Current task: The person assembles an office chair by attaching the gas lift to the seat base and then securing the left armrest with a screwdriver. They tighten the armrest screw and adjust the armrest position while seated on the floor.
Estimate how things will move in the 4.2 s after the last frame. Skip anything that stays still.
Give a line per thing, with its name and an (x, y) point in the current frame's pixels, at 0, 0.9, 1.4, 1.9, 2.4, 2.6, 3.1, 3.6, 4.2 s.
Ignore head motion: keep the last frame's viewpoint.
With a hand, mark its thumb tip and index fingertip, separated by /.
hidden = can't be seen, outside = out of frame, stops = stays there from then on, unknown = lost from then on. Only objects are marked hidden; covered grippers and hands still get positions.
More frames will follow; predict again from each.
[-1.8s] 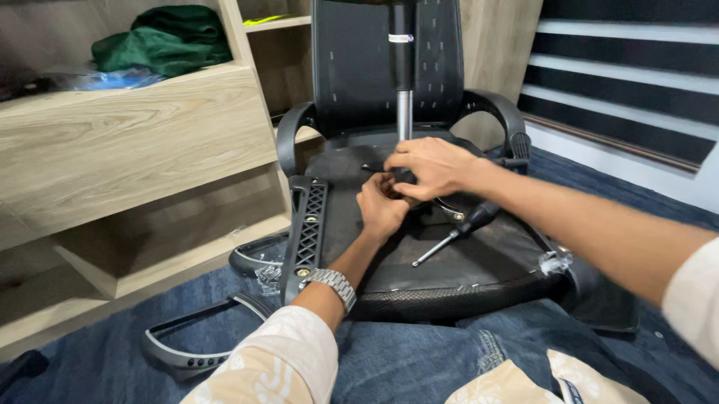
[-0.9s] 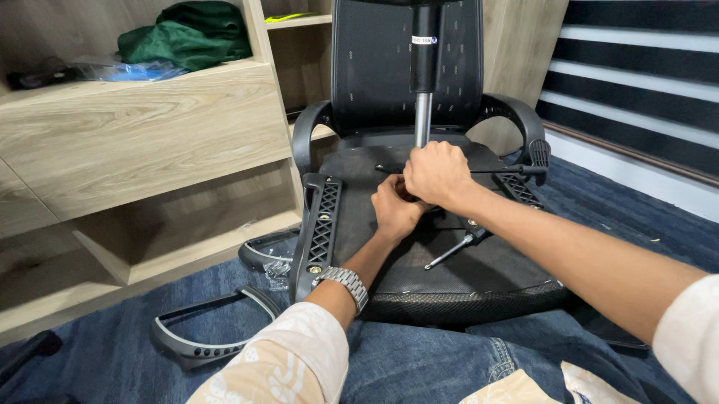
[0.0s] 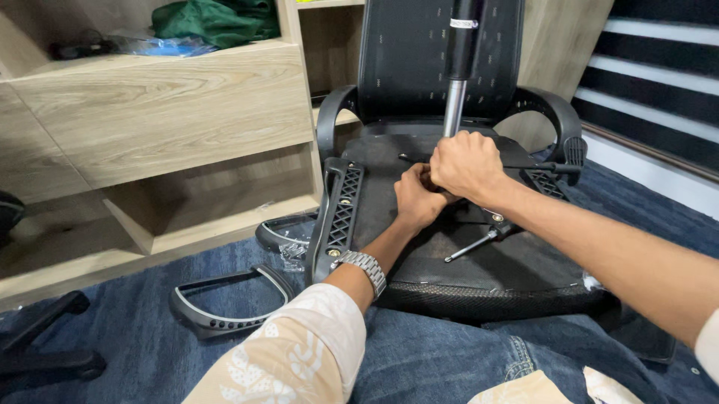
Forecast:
right hand: (436, 152)/(452, 156) (436, 163)/(445, 158) (435, 157)/(451, 154) (437, 171)/(445, 162) (436, 156)/(455, 154) (434, 158)/(453, 156) (437, 172)/(449, 164) (440, 159)/(454, 161) (442, 182)/(440, 164)

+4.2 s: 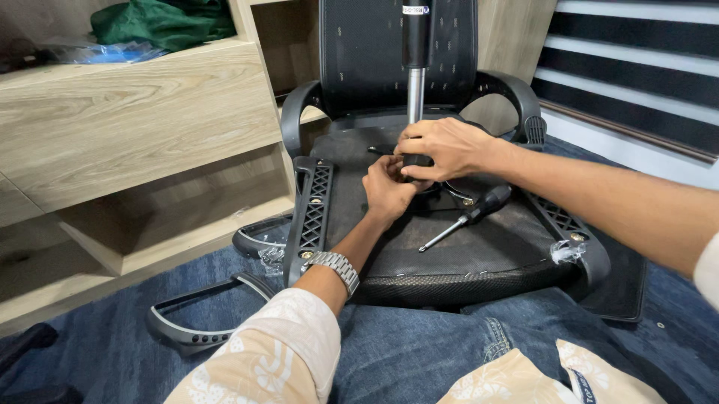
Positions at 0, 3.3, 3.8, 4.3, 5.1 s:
right hand: (408, 171)/(404, 153) outside outside outside (406, 161)/(417, 146)

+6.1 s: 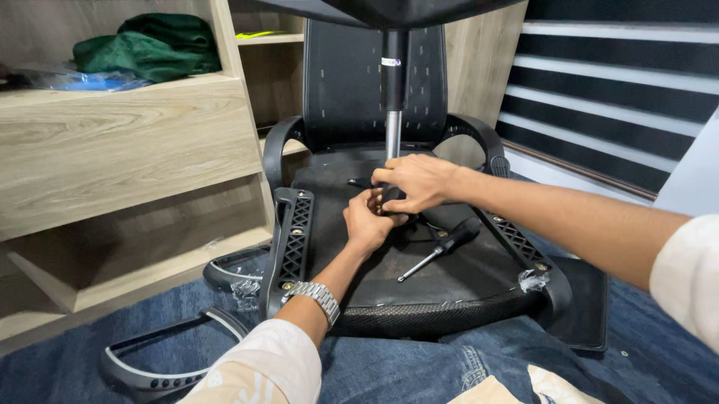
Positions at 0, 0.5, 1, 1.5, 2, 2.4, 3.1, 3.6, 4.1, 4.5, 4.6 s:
black tension knob: (393, 198) (396, 196) (398, 189) stops
right hand: (386, 204)/(387, 184) (382, 187)/(398, 178) (383, 192)/(393, 189) (393, 203)/(384, 184) (385, 192)/(395, 183) (390, 203)/(384, 181) (384, 198)/(388, 184) (386, 204)/(385, 175) (385, 202)/(387, 180) (399, 211)/(384, 186) (397, 210)/(383, 182)

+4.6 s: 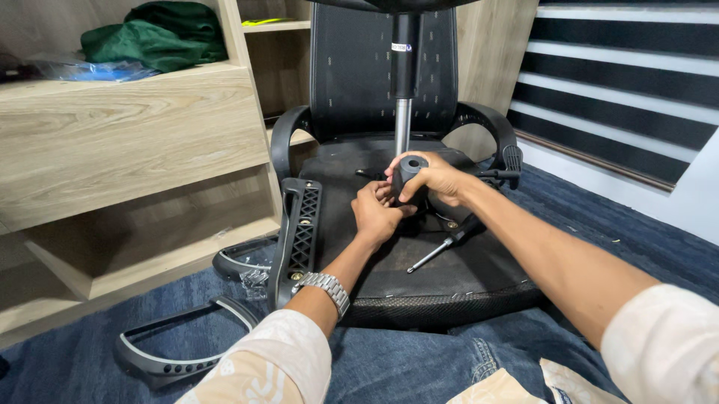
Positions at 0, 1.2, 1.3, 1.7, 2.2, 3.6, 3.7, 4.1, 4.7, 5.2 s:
right hand: (406, 198)/(392, 169) (390, 181)/(401, 156) (392, 178)/(407, 162) (398, 191)/(395, 170) (398, 193)/(393, 165) (392, 181)/(403, 157) (393, 177)/(405, 161) (400, 193)/(396, 168) (397, 187)/(400, 160) (407, 196)/(394, 167)

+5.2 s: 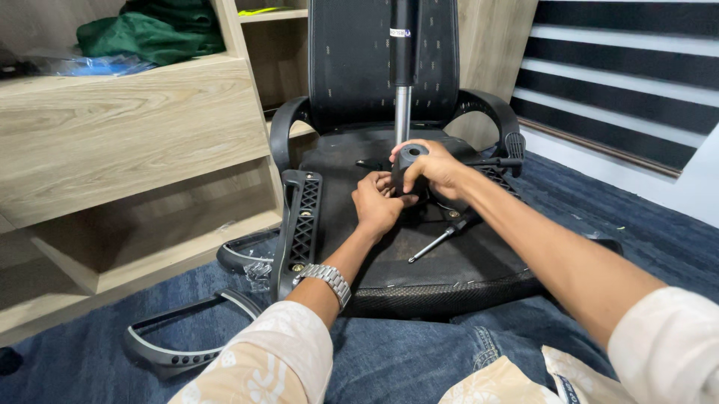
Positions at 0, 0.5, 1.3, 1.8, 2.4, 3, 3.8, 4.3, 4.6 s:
black-handled screwdriver: (452, 230) (452, 230) (452, 230) (452, 230) (452, 230) (452, 230) (449, 216) (475, 196) (500, 148)
left hand: (416, 198)/(395, 175) (416, 199)/(396, 175) (416, 199)/(397, 176) (416, 199)/(396, 176) (415, 200)/(396, 178) (305, 268)/(289, 242) (292, 253)/(296, 242) (328, 285)/(287, 250) (332, 288)/(287, 242)
right hand: (408, 188)/(395, 159) (413, 187)/(395, 158) (410, 187)/(396, 161) (411, 187)/(393, 157) (394, 176)/(397, 157) (400, 186)/(401, 158) (476, 221)/(447, 207) (504, 202)/(482, 187) (528, 134)/(528, 104)

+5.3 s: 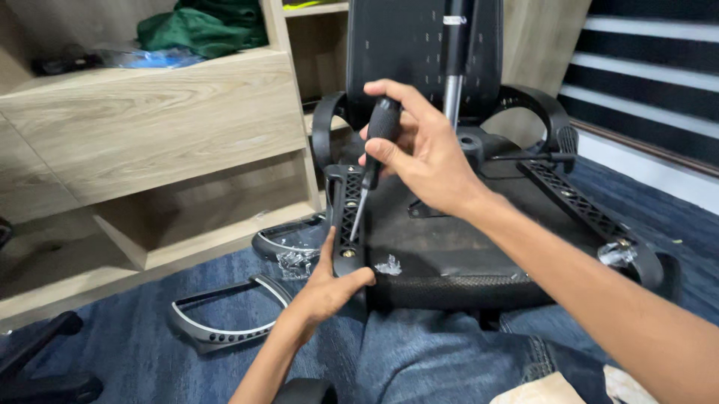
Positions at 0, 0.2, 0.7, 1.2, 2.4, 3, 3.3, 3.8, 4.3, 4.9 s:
black-handled screwdriver: (371, 171) (356, 184) (352, 182) (354, 186) (344, 176) (335, 180) (338, 178) stops
left hand: (370, 279)/(326, 231) (370, 280)/(327, 233) (368, 277)/(326, 230) (368, 278)/(325, 229) (352, 153)/(344, 149) (353, 166)/(330, 149) (361, 166)/(325, 145) (363, 174)/(331, 151) (352, 170)/(359, 160) (344, 179)/(343, 171)
right hand: (366, 147)/(368, 90) (346, 163)/(344, 109) (341, 159)/(338, 105) (343, 160)/(340, 106) (336, 131)/(319, 94) (330, 132)/(317, 101) (326, 138)/(320, 106) (333, 137)/(332, 105) (333, 145)/(324, 107) (338, 163)/(322, 100)

